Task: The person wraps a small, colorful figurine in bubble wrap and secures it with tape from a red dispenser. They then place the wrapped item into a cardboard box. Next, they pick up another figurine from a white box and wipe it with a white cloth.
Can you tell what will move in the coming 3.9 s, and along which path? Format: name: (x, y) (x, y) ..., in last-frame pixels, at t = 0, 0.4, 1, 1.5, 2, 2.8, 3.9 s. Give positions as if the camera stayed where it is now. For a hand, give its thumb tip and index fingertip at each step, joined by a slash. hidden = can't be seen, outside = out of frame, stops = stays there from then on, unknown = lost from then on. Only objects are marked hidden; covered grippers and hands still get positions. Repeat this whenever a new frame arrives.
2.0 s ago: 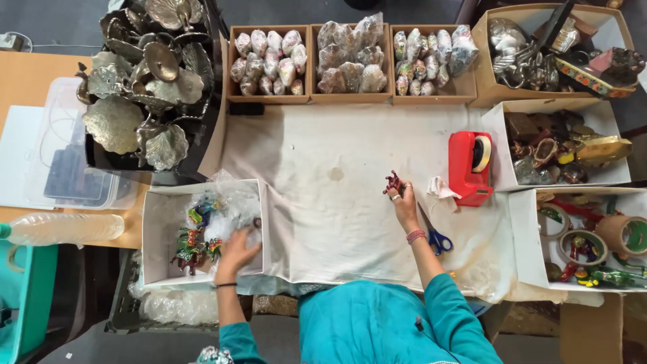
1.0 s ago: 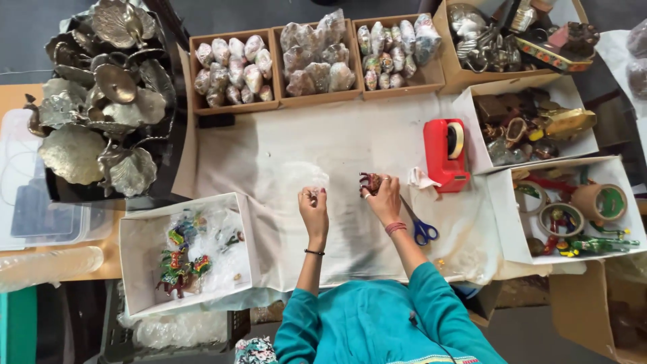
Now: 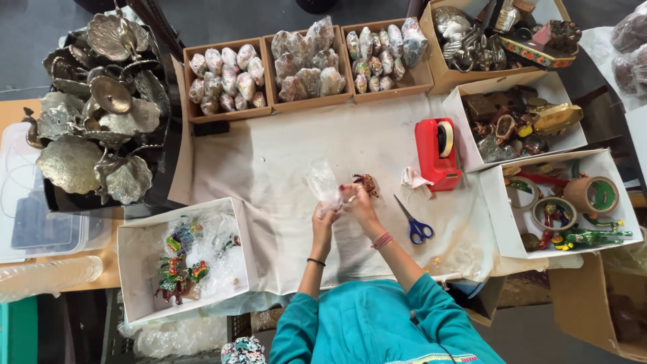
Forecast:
small red-brown elephant figurine: (366, 184) (366, 184) (366, 184) (366, 184) (366, 184) (363, 186) (332, 196)
clear bubble wrap sheet: (325, 186) (330, 196) (342, 209) (334, 213) (338, 203) (325, 202) (317, 202)
left hand: (333, 209)/(334, 201) (343, 223)/(336, 214) (327, 208)/(328, 204) (318, 203)/(320, 202) (292, 203)/(309, 197) (344, 218)/(334, 196) (331, 223)/(299, 206)
right hand: (346, 195)/(344, 188) (351, 195)/(343, 196) (357, 196)/(358, 180) (356, 199)/(352, 190) (341, 211)/(323, 194) (360, 197)/(364, 173) (334, 202)/(334, 182)

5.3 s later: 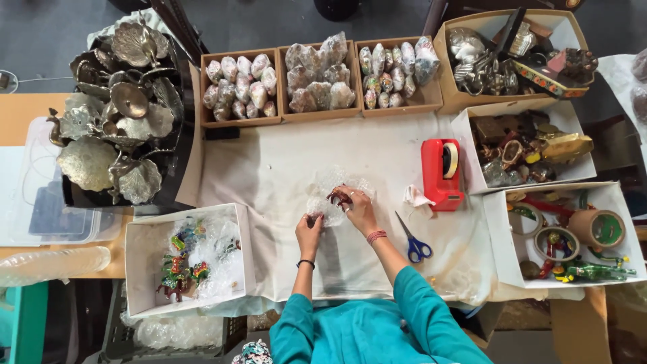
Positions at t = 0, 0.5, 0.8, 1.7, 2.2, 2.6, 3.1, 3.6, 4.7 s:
small red-brown elephant figurine: (340, 198) (339, 197) (346, 200) (346, 200) (346, 200) (346, 200) (346, 200) (346, 200) (355, 204)
clear bubble wrap sheet: (337, 197) (337, 196) (337, 196) (347, 199) (346, 204) (347, 206) (344, 204) (345, 206) (355, 204)
left hand: (320, 216)/(318, 218) (331, 271)/(320, 241) outside (280, 243)/(273, 224) unknown
right hand: (343, 205)/(337, 188) (342, 212)/(345, 197) (331, 236)/(329, 213) (350, 230)/(348, 226) (350, 233)/(349, 230) (354, 231)/(351, 229) (352, 230)/(349, 226) (349, 232)/(351, 225) (363, 203)/(358, 200)

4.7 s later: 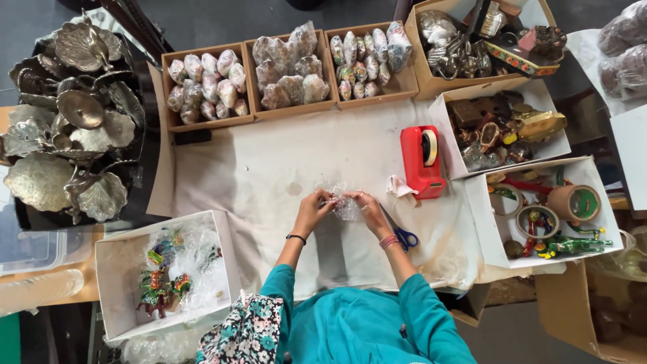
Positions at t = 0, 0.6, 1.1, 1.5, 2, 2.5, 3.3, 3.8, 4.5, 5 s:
small red-brown elephant figurine: (342, 202) (336, 205) (337, 211) (339, 212) (332, 215) (329, 214) (325, 213) (324, 216) (325, 225) (325, 224)
clear bubble wrap sheet: (342, 200) (334, 199) (337, 205) (338, 203) (338, 205) (339, 203) (326, 203) (325, 206) (321, 214) (320, 214)
left hand: (334, 202)/(328, 200) (331, 202)/(326, 201) (330, 203)/(325, 193) (328, 203)/(320, 200) (322, 200)/(317, 189) (337, 227)/(338, 207) (340, 231)/(334, 208) (338, 232)/(332, 209) (315, 233)/(310, 225) (316, 228)/(314, 219)
right hand: (351, 198)/(345, 196) (343, 203)/(349, 201) (345, 208)/(349, 201) (348, 211)/(350, 198) (334, 224)/(332, 206) (342, 226)/(337, 209) (338, 194)/(341, 174) (335, 199)/(334, 197) (334, 225)/(331, 215) (332, 227)/(329, 213)

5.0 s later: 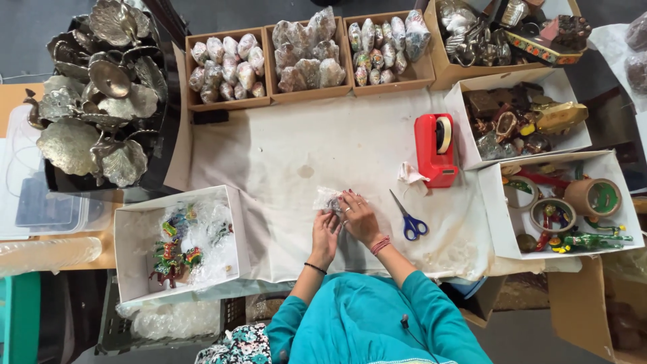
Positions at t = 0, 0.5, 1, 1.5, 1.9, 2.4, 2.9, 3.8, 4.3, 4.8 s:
small red-brown elephant figurine: (335, 204) (326, 203) (317, 199) (338, 198) (336, 210) (333, 212) (333, 207) (335, 182) (338, 187) (339, 188)
clear bubble wrap sheet: (331, 201) (321, 202) (317, 198) (339, 197) (337, 206) (334, 207) (333, 203) (336, 181) stops
left hand: (327, 215)/(324, 207) (328, 202)/(332, 198) (312, 200)/(316, 186) (336, 214)/(332, 196) (320, 210)/(331, 205) (335, 223)/(338, 211) (337, 214)/(340, 206) (342, 186)/(339, 172) (347, 192)/(345, 180) (348, 193)/(343, 178)
right hand: (342, 213)/(339, 199) (337, 215)/(332, 208) (347, 204)/(346, 196) (349, 200)/(346, 193) (341, 215)/(339, 210) (339, 217)/(337, 214) (340, 193)/(338, 198) (368, 162)/(352, 166) (349, 177)/(349, 172) (350, 177)/(353, 172)

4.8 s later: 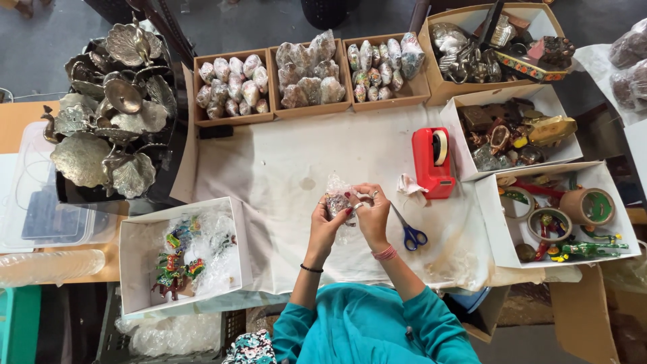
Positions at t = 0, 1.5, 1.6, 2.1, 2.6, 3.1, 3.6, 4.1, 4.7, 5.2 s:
small red-brown elephant figurine: (339, 203) (338, 215) (339, 214) (332, 212) (321, 211) (325, 211) (336, 217) stops
clear bubble wrap sheet: (340, 198) (340, 212) (341, 211) (333, 210) (321, 209) (325, 207) (335, 214) stops
left hand: (347, 208)/(342, 194) (345, 224)/(343, 205) (345, 224)/(342, 204) (341, 214)/(338, 197) (330, 211)/(327, 194) (319, 205)/(325, 191) (327, 208)/(337, 196) (328, 206)/(339, 200) (337, 214)/(340, 203) (334, 212)/(332, 193)
right hand: (349, 192)/(352, 188) (350, 205)/(354, 194) (350, 204)/(353, 190) (344, 209)/(342, 203) (337, 227)/(327, 209) (346, 229)/(328, 214) (353, 212)/(345, 196) (353, 219)/(342, 206) (353, 203)/(351, 198) (361, 208)/(359, 190)

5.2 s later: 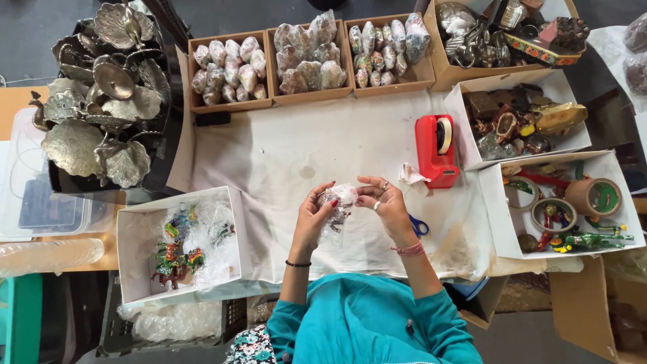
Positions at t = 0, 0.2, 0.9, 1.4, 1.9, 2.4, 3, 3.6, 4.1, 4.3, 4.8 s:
small red-brown elephant figurine: (338, 207) (339, 207) (343, 207) (343, 209) (341, 203) (332, 202) (336, 206) (341, 197) (330, 193) (312, 189) (318, 186)
clear bubble wrap sheet: (339, 202) (339, 203) (343, 203) (343, 204) (341, 200) (332, 199) (335, 202) (341, 195) (329, 190) (310, 186) (316, 183)
left hand: (334, 203)/(332, 183) (336, 203)/(334, 184) (339, 202)/(346, 194) (345, 206)/(348, 193) (344, 201)/(340, 188) (330, 206)/(332, 187) (330, 202)/(332, 188) (337, 199)/(335, 183) (326, 195)/(327, 186) (309, 190)/(309, 179) (315, 186)/(313, 175)
right hand: (362, 198)/(360, 180) (355, 201)/(356, 183) (356, 199)/(359, 185) (358, 192)/(355, 187) (353, 199)/(352, 195) (345, 211)/(337, 199) (360, 213)/(346, 204) (348, 202)/(352, 189) (377, 185)/(389, 171) (448, 157)/(467, 151) (458, 157)/(454, 156)

